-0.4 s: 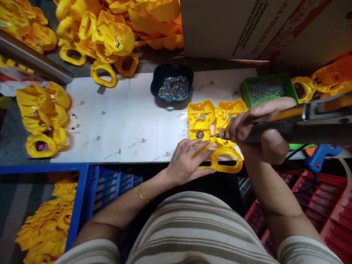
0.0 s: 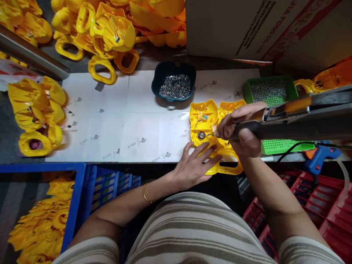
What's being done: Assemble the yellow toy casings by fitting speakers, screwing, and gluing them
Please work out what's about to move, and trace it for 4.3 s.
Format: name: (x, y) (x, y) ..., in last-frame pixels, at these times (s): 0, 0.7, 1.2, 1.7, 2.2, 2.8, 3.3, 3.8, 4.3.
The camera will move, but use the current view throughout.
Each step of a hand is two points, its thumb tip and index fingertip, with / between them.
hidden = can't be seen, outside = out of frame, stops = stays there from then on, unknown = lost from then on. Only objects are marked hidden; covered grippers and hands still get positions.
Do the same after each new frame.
grey electric screwdriver: (291, 126) (284, 128) (296, 124) (296, 144) (296, 161) (303, 156) (304, 155) (298, 153) (297, 155)
small metal screw: hidden hidden hidden hidden hidden (191, 101) (214, 148) (213, 149) (212, 152)
left hand: (212, 175)/(221, 157) (211, 173)/(221, 158) (220, 178)/(224, 158) (178, 94)/(181, 84) (183, 87)/(181, 86) (185, 102)/(189, 97) (212, 153)/(211, 147) (212, 154)/(213, 147) (209, 156)/(214, 143)
right hand: (240, 132)/(235, 116) (222, 138)/(216, 131) (275, 149)/(250, 124) unknown

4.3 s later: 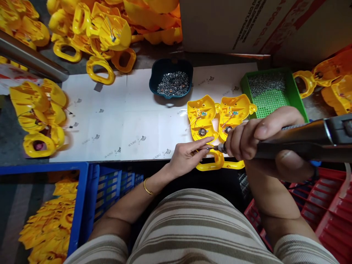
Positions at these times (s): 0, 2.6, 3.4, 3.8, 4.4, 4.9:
grey electric screwdriver: (294, 145) hidden outside stops
yellow toy casing half with ring handle: (203, 132) (204, 132) (200, 119) (194, 118) (190, 116) (191, 115)
yellow toy casing half with ring handle: (230, 128) (230, 128) (223, 130) (207, 136) (196, 140) (195, 143)
blue hot glue gun: (315, 131) (315, 131) (315, 131) (323, 137) outside (263, 168)
left hand: (208, 151)/(213, 138) (201, 144)/(194, 123) (199, 157)/(206, 153) (172, 146)/(188, 150) (170, 142)/(182, 137) (231, 152)/(233, 124)

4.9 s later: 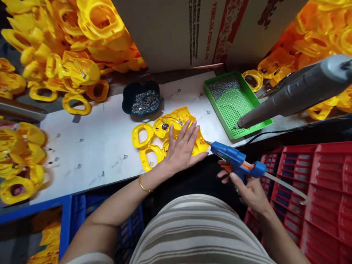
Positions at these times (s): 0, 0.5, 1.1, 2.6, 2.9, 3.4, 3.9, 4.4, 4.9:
blue hot glue gun: (237, 159) (237, 155) (236, 154) (236, 151) (242, 139) (223, 124) (218, 123) stops
left hand: (207, 151)/(201, 126) (208, 153)/(202, 126) (209, 152)/(203, 126) (208, 152)/(202, 126) (204, 148)/(196, 123) (194, 126)/(183, 104) stops
right hand: (229, 173)/(223, 166) (231, 168)/(224, 164) (230, 167)/(226, 167) (233, 164)/(229, 168) (233, 154)/(224, 155) (217, 136)/(216, 148) (213, 133)/(212, 140) (213, 135)/(214, 146) (213, 134)/(214, 144)

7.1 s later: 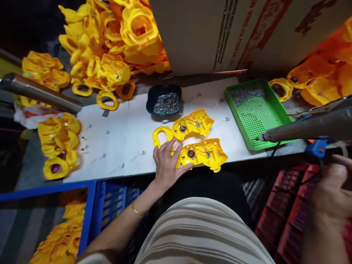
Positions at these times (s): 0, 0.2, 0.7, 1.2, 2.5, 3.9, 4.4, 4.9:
yellow toy casing half with ring handle: (193, 154) (194, 155) (191, 156) (191, 156) (190, 156) (192, 157) (191, 157) (190, 164)
left hand: (191, 163)/(184, 144) (193, 165)/(184, 146) (194, 165)/(184, 148) (193, 165)/(185, 151) (209, 155)/(209, 154) (219, 152)/(217, 152) (219, 151)/(217, 152) (215, 161)/(215, 162)

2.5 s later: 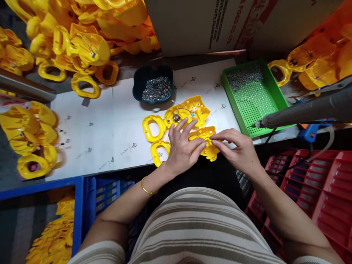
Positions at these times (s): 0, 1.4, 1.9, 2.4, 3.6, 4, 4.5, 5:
yellow toy casing half with ring handle: (184, 147) (186, 147) (185, 147) (183, 155) (183, 148) stops
left hand: (203, 144)/(204, 143) (214, 141)/(212, 141) (214, 140)/(212, 141) (211, 151)/(210, 151) (210, 147)/(209, 130) (179, 138)/(177, 134) (188, 108)/(191, 104) (201, 107)/(200, 108)
right hand: (213, 142)/(209, 140) (221, 146)/(216, 136) (220, 145)/(215, 136) (213, 149)/(207, 144) (213, 133)/(210, 128) (170, 99)/(173, 101) (206, 98)/(207, 102) (205, 101)/(204, 104)

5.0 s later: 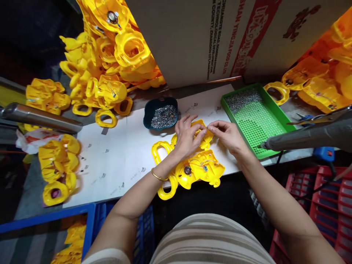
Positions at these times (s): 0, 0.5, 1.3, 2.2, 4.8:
yellow toy casing half with ring handle: (184, 143) (184, 143) (182, 140) (180, 170) hidden
yellow toy casing half with ring handle: (190, 171) (190, 171) (190, 171) (181, 183) hidden
left hand: (205, 131)/(204, 131) (204, 130)/(203, 132) (202, 129)/(201, 131) (211, 176)/(210, 158) unknown
right hand: (208, 127)/(208, 128) (207, 128)/(204, 126) (201, 127)/(197, 127) (207, 171)/(194, 154) outside

